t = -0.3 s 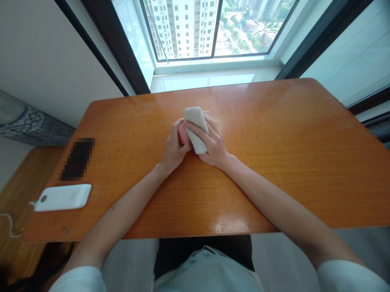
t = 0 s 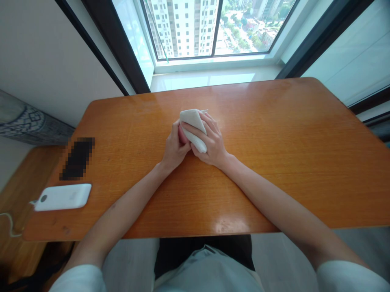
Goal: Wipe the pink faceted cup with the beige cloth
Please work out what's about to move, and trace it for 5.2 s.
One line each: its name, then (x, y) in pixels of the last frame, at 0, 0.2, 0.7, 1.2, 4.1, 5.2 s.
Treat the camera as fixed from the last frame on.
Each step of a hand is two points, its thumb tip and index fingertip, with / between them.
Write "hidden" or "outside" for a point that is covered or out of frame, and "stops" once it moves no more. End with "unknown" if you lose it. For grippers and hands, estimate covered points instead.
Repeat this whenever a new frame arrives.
pink faceted cup: (185, 135) (185, 132) (190, 129) (196, 132) hidden (192, 136)
beige cloth: (194, 128) (197, 121) (206, 122) (211, 116) (197, 126) hidden
left hand: (194, 136)/(186, 124) (193, 135)/(185, 120) (190, 137)/(184, 120) (199, 144)/(193, 128) unknown
right hand: (191, 143)/(180, 126) (195, 135)/(186, 117) (205, 117)/(196, 117) (209, 123)/(200, 113) (177, 130)/(176, 130) unknown

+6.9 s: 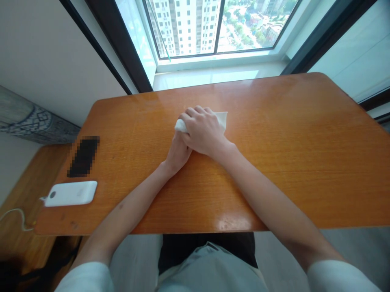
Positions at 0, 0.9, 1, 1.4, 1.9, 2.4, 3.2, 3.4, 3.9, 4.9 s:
beige cloth: (204, 122) (205, 123) (204, 124) (212, 123) (204, 122) (210, 122) (210, 121) (211, 122) (207, 124) (204, 114)
right hand: (180, 127)/(180, 127) (178, 128)/(177, 126) (176, 131)/(173, 127) (208, 99)/(198, 117) (176, 131)/(174, 127) (210, 98)/(197, 116) (213, 97)/(196, 114) (213, 99)/(196, 115) (171, 129)/(174, 124) (194, 110)/(196, 120)

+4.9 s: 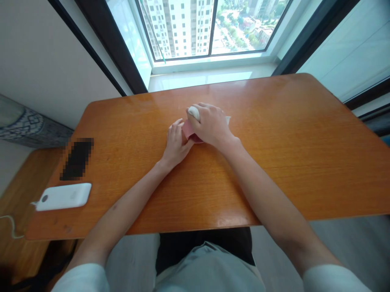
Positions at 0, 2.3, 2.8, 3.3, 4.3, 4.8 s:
beige cloth: (198, 114) (199, 126) (203, 126) (198, 124) (192, 122) (200, 125)
left hand: (196, 137)/(187, 123) (189, 134)/(185, 127) (188, 133)/(178, 128) (189, 132)/(184, 126) (189, 134)/(181, 125) (183, 134)/(176, 128)
right hand: (188, 111)/(190, 120) (165, 131)/(167, 124) (209, 104)/(191, 117) (167, 127)/(167, 124) (170, 117)/(171, 119) (206, 102)/(191, 116)

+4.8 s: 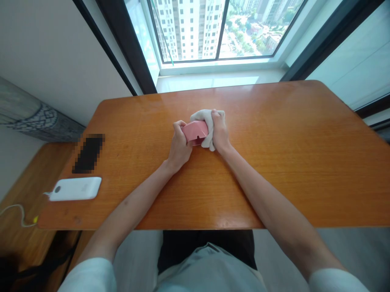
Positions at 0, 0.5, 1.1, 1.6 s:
beige cloth: (208, 126) (203, 123) (215, 121) (208, 127)
left hand: (191, 135)/(184, 128) (198, 131)/(189, 124) (195, 135)/(186, 129) unknown
right hand: (216, 104)/(200, 117) (178, 124)/(177, 120) (223, 98)/(211, 107) (178, 135)/(174, 122)

